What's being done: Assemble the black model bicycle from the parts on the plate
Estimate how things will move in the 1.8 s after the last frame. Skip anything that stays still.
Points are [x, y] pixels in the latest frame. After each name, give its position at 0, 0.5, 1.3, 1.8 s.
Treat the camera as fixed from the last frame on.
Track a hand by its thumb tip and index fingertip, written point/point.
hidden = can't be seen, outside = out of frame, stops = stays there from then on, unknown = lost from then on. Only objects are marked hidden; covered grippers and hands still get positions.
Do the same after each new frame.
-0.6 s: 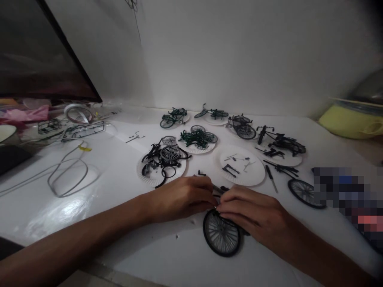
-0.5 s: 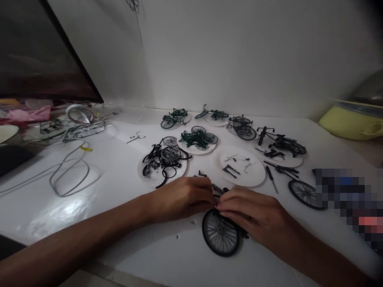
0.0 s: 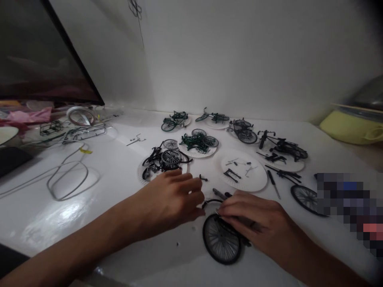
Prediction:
partly assembled black model bicycle: [224, 230] [228, 230] [232, 221] [236, 216]
left hand: [206, 211]/[196, 207] [218, 254]/[213, 255] [215, 235]/[214, 236] [215, 219]/[225, 215]
right hand: [227, 215]/[221, 220] [228, 215]/[220, 220] [232, 206]/[225, 209] [232, 198]/[230, 200]

